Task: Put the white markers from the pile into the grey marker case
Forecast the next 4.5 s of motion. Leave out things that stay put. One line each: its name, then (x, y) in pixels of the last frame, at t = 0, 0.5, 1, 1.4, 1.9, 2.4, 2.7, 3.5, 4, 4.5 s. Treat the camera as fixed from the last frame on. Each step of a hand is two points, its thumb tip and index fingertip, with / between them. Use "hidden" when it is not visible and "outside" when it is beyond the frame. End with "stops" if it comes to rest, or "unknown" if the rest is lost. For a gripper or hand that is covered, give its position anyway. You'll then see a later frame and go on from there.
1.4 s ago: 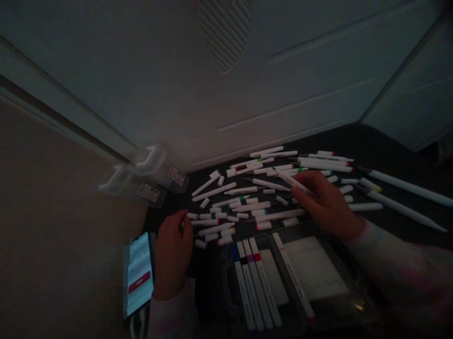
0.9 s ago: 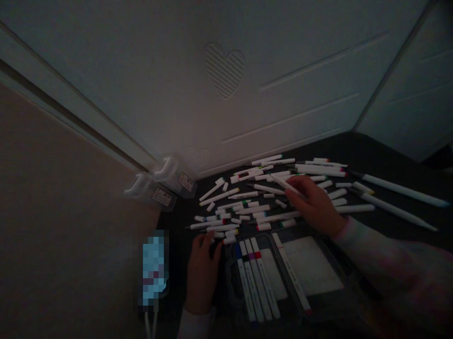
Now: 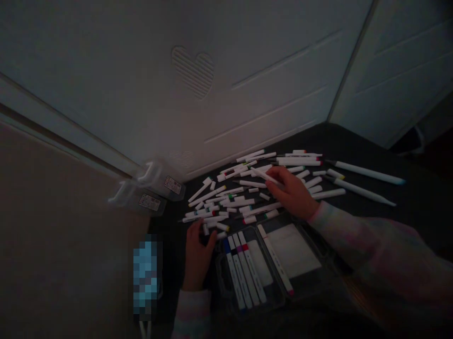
white marker with green tip: (269, 178) (268, 177) (274, 176) (277, 175) (284, 168) stops
left hand: (213, 232)/(203, 220) (211, 237)/(213, 233) (213, 234)/(216, 228) (212, 233)/(214, 229) (217, 214)/(218, 210) (223, 205)/(227, 201) (226, 207)/(232, 201) (208, 204)/(214, 200) (229, 212)/(239, 205) (228, 212)/(237, 206)
right hand: (268, 184)/(266, 178) (271, 185)/(268, 178) (272, 175)/(262, 183) (279, 175)/(268, 177) (286, 172)/(280, 168) (285, 170)/(280, 167) (285, 170)/(279, 168) (278, 173)/(277, 170) stops

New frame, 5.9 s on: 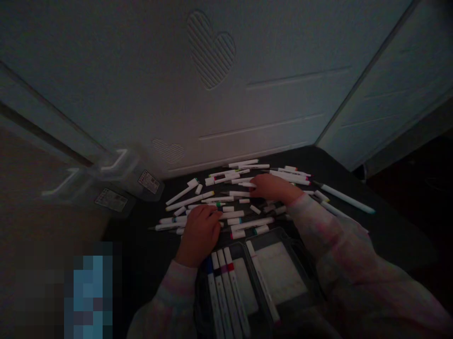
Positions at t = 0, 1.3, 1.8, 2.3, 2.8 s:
white marker with green tip: (251, 186) (276, 170) (268, 173) (280, 155) (293, 156)
right hand: (252, 193)/(253, 193) (273, 176)/(278, 184) (270, 183)/(272, 188) (278, 163)/(273, 165) (290, 165)/(286, 172)

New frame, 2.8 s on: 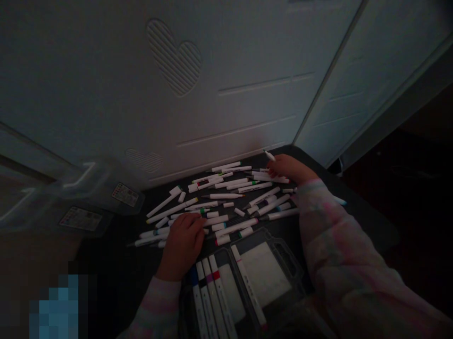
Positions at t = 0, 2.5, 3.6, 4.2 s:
white marker with green tip: (272, 157) (288, 154) (279, 157) (256, 169)
right hand: (270, 166)/(267, 172) (282, 164)/(279, 169) (273, 167)/(272, 172) (253, 179)/(253, 184)

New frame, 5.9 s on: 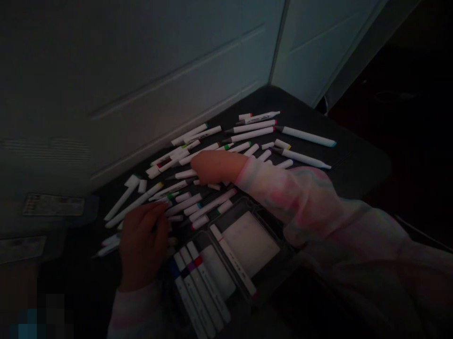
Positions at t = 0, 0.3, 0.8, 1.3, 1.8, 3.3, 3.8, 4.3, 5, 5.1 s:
white marker with green tip: (188, 174) (187, 174) (158, 174) hidden hidden hidden (189, 163) (200, 175) (205, 177) (205, 177)
left hand: (166, 219)/(172, 203) (160, 218)/(166, 206) (128, 231)/(134, 206) unknown
right hand: (201, 180)/(198, 177) (202, 183)/(201, 178) (115, 237)/(142, 221) unknown

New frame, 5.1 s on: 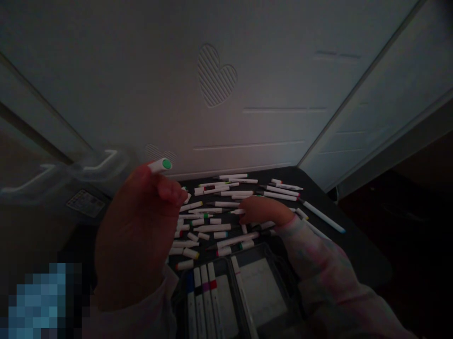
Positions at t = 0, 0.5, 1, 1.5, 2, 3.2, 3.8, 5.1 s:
white marker with green tip: (239, 212) (242, 207) (283, 179) (275, 184) (263, 188) (250, 181) (234, 207) (254, 180)
white cap with green end: (161, 166) (148, 168) (229, 221) (229, 218) (229, 224) hidden hidden hidden
white cap with green end: (244, 229) (244, 223) (265, 201) (248, 203) (248, 203) (239, 198) hidden (235, 218)
left hand: (148, 170)/(158, 176) (143, 168)/(148, 171) (246, 198)/(245, 208) (247, 198)/(246, 209) (241, 195)/(249, 208) (230, 198)/(229, 186) (196, 186)/(188, 165) (175, 174)/(165, 183)
right hand: (243, 223)/(241, 219) (246, 217)/(246, 219) (267, 198)/(272, 197) (267, 163)/(259, 187) (263, 159)/(259, 182) (239, 190)/(238, 190) (234, 214)/(236, 214) (253, 186)/(247, 190)

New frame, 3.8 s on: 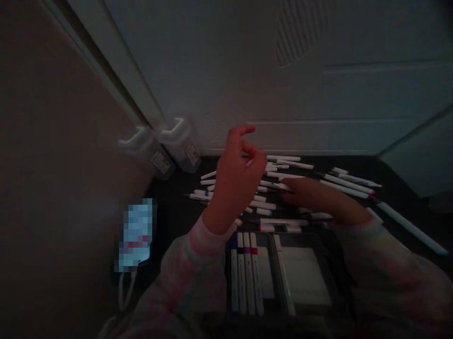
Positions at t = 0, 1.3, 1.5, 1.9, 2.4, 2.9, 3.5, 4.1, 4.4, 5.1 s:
white marker with green tip: (282, 187) (325, 158) (429, 125) outside outside (445, 146) (345, 193) (331, 184) (327, 176) (359, 184)
white cap with green end: hidden hidden (224, 136) (232, 136) (253, 145) (281, 152) (287, 159) (300, 166) (293, 163) (303, 163)
left hand: (260, 154)/(255, 130) (249, 136)/(238, 144) (226, 125)/(220, 133) (231, 123)/(223, 131) (254, 123)/(253, 143) (278, 142)/(273, 153) (284, 145)/(288, 157) (295, 154)/(291, 157) (295, 167)/(295, 152) (295, 167)/(293, 147)
right hand: (282, 194)/(282, 194) (322, 165)/(310, 169) (418, 133)/(386, 127) outside outside/(438, 130) (439, 157)/(398, 149) (347, 208)/(309, 186) (335, 197)/(305, 189) (336, 191)/(307, 176) (341, 194)/(338, 185)

